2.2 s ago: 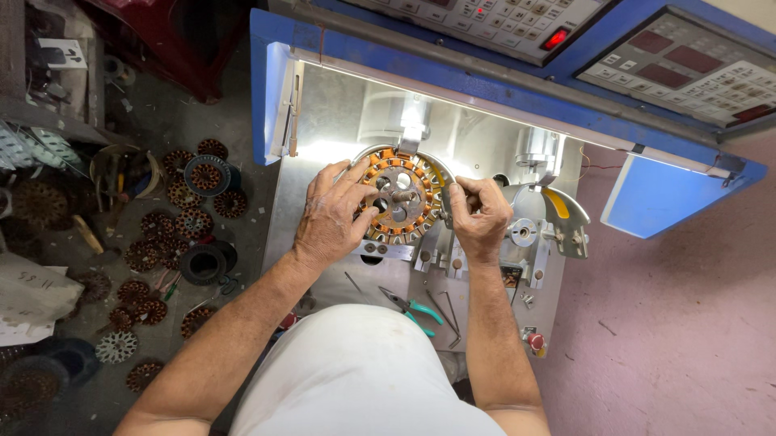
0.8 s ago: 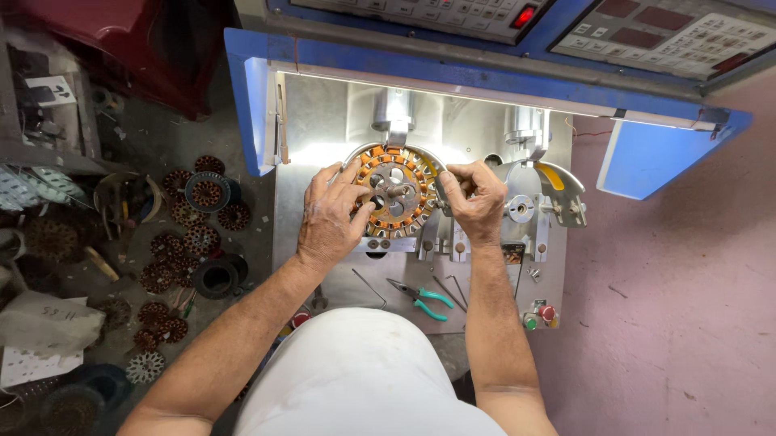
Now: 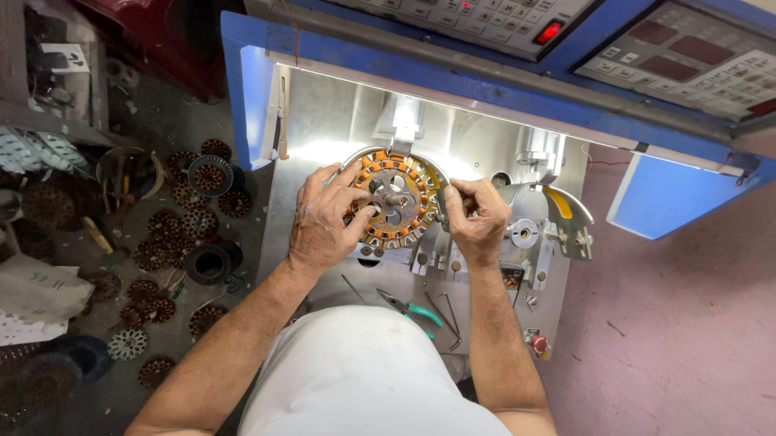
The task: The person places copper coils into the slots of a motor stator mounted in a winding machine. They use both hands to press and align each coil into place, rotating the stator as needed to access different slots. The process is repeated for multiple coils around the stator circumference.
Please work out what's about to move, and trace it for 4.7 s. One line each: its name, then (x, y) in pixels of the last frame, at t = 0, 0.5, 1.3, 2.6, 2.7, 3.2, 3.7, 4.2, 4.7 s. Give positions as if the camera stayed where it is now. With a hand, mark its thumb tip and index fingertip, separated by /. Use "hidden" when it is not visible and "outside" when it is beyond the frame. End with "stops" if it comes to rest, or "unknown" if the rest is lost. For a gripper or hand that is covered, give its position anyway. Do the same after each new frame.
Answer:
round motor stator with copper coils: (392, 199) (391, 198) (393, 198) (392, 201) (393, 200) (390, 199) (391, 196) (256, 150) (321, 176)
left hand: (373, 214)/(365, 199) (372, 214)/(366, 200) (372, 214)/(364, 202) (371, 219)/(365, 204) (370, 218)/(365, 204) (370, 215)/(363, 202) (369, 214)/(363, 201) (244, 182)/(227, 174) (303, 198)/(293, 186)
right hand: (450, 188)/(452, 184) (449, 187)/(451, 184) (452, 188)/(452, 186) (452, 188)/(452, 186) (452, 189)/(452, 186) (449, 189)/(451, 186) (449, 186)/(450, 182) (314, 120)/(312, 103) (381, 151)/(381, 138)

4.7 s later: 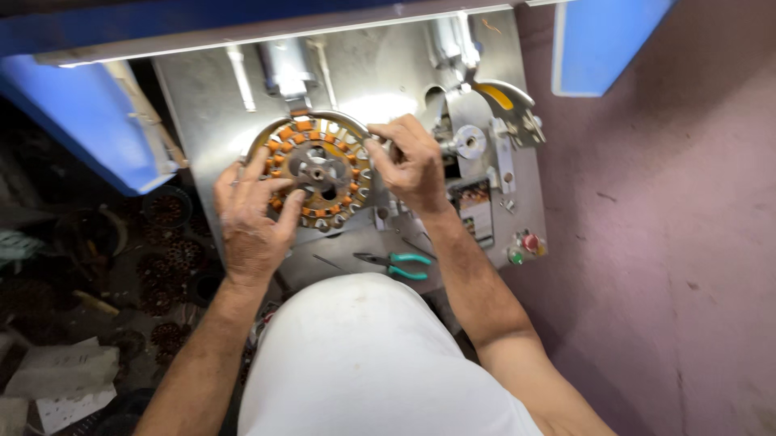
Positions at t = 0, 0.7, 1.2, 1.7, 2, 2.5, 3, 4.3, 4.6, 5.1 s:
round motor stator with copper coils: (315, 173) (390, 210) (390, 212) (389, 201) (389, 197) (389, 188) stops
left hand: (300, 198)/(289, 187) (372, 215)/(364, 201) stops
right hand: (372, 141)/(370, 128) (447, 178)/(449, 172) stops

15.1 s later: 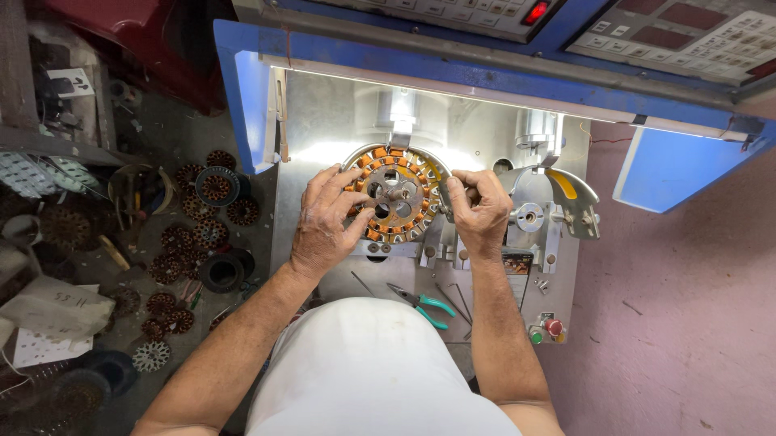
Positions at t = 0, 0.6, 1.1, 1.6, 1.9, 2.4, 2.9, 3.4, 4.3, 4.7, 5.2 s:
round motor stator with copper coils: (394, 195) (392, 194) (392, 197) (392, 198) (393, 196) (392, 195) (391, 195) (392, 195) (390, 202) (389, 208) (389, 217)
right hand: (453, 179)/(455, 177) (431, 197)/(433, 186) (424, 202)/(415, 178) (427, 208)/(412, 189) (436, 211)/(425, 193) (444, 197)/(446, 183) (446, 197)/(449, 181) (454, 198)/(460, 182) (447, 198)/(456, 181) stops

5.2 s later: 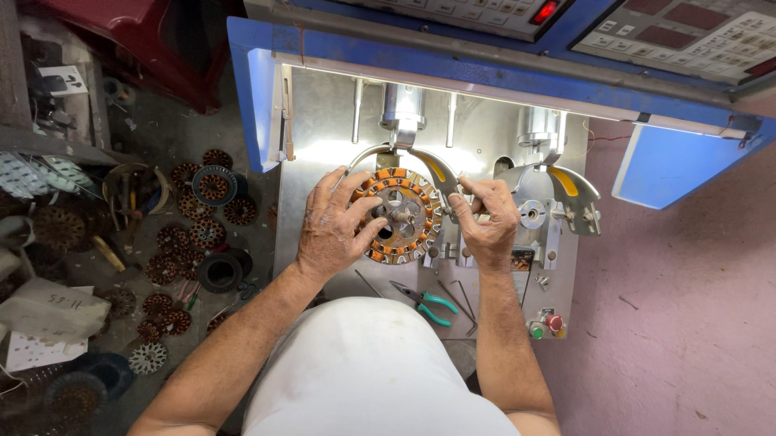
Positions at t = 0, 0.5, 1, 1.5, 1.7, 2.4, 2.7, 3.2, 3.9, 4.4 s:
round motor stator with copper coils: (395, 216) (396, 214) (396, 204) (398, 196) stops

